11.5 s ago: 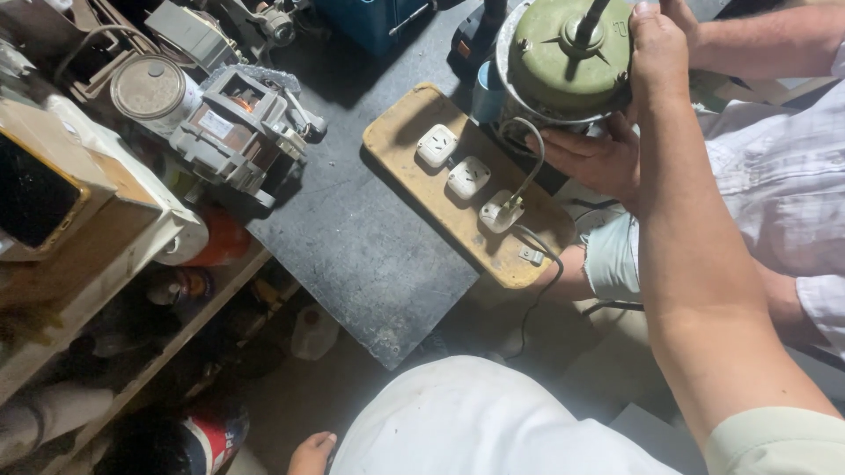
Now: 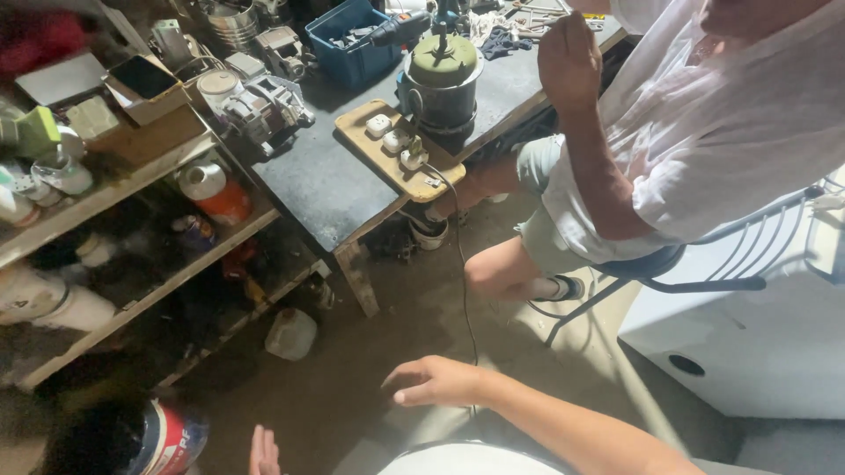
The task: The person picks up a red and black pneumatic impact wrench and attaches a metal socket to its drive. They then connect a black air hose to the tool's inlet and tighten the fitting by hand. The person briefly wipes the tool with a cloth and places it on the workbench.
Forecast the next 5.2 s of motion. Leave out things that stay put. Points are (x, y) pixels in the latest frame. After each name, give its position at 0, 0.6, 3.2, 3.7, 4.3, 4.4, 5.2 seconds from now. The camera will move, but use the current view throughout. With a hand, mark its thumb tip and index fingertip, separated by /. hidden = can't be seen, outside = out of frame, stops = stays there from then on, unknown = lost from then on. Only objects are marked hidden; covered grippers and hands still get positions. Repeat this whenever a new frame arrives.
left hand: (260, 456)/(258, 429) (309, 402)/(309, 348) outside outside outside outside outside
right hand: (400, 396)/(385, 389) (354, 421)/(328, 401) unknown

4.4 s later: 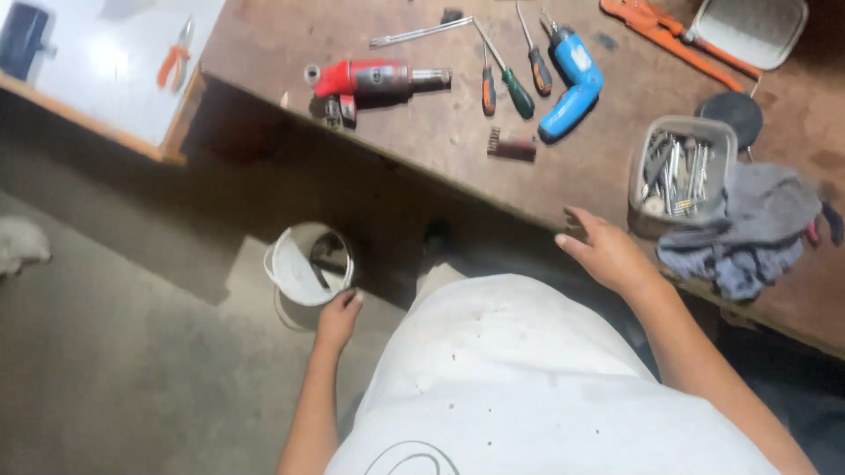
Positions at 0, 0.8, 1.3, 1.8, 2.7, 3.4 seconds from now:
small red and grey metal block: (512, 146) (549, 164) (602, 181) (597, 207) (643, 229) outside
pair of short steel pins: hidden outside outside (516, 14) hidden hidden
left hand: (358, 293)/(351, 291) (438, 147)/(434, 150) (476, 87)/(477, 85) (492, 26)/(500, 18) (507, 83)/(518, 117) (593, 328)/(577, 335)
right hand: (560, 235)/(570, 209) (551, 176)/(557, 176) (600, 180)/(608, 179) (603, 202)/(600, 207) (677, 215)/(635, 212) outside

